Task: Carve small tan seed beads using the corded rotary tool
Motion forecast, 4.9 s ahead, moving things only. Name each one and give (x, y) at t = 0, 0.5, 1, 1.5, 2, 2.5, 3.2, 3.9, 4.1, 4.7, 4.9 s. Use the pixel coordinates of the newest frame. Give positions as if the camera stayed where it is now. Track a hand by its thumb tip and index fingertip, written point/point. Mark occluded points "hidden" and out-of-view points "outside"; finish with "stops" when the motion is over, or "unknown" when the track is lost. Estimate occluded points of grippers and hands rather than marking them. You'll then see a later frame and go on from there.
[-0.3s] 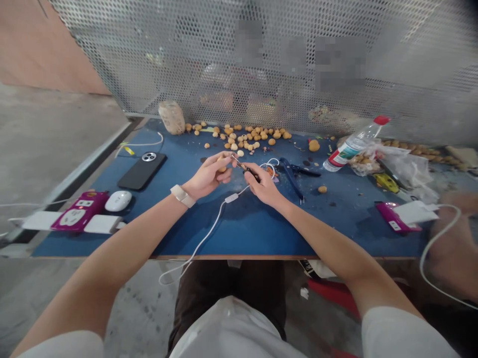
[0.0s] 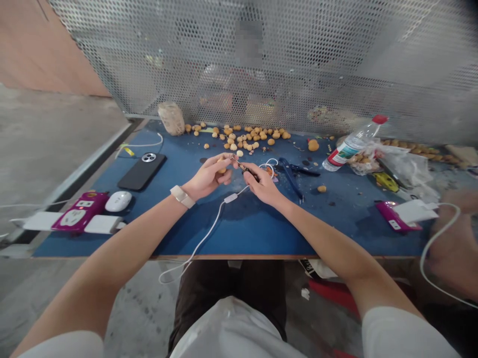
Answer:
black corded rotary tool: (251, 173) (251, 173) (251, 177) (260, 167) (260, 169) (271, 171) (270, 180) stops
tan seed bead: (222, 171) (222, 174) (224, 182) (226, 189) (231, 192) (232, 171) (239, 176) stops
left hand: (236, 161)/(232, 163) (237, 165)/(236, 164) (237, 172)/(237, 166) (236, 197)/(223, 198) (234, 201)/(224, 198) (234, 174)/(234, 167) (241, 181)/(240, 176) stops
right hand: (240, 171)/(231, 168) (242, 172)/(232, 171) (240, 175)/(232, 174) (251, 163)/(242, 163) (250, 165)/(244, 167) (257, 173)/(256, 174) (255, 184)/(255, 182) stops

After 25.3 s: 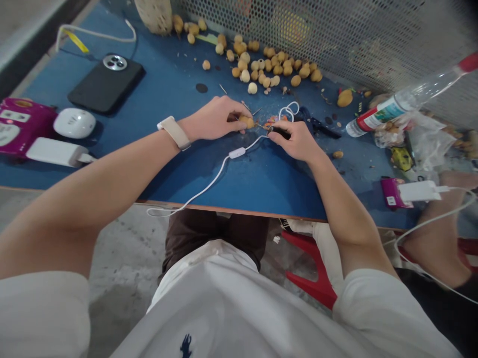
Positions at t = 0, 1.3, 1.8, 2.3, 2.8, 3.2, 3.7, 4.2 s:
left hand: (247, 126)/(252, 126) (250, 128)/(251, 128) (255, 126)/(254, 127) (257, 129)/(254, 127) (253, 134)/(252, 129) stops

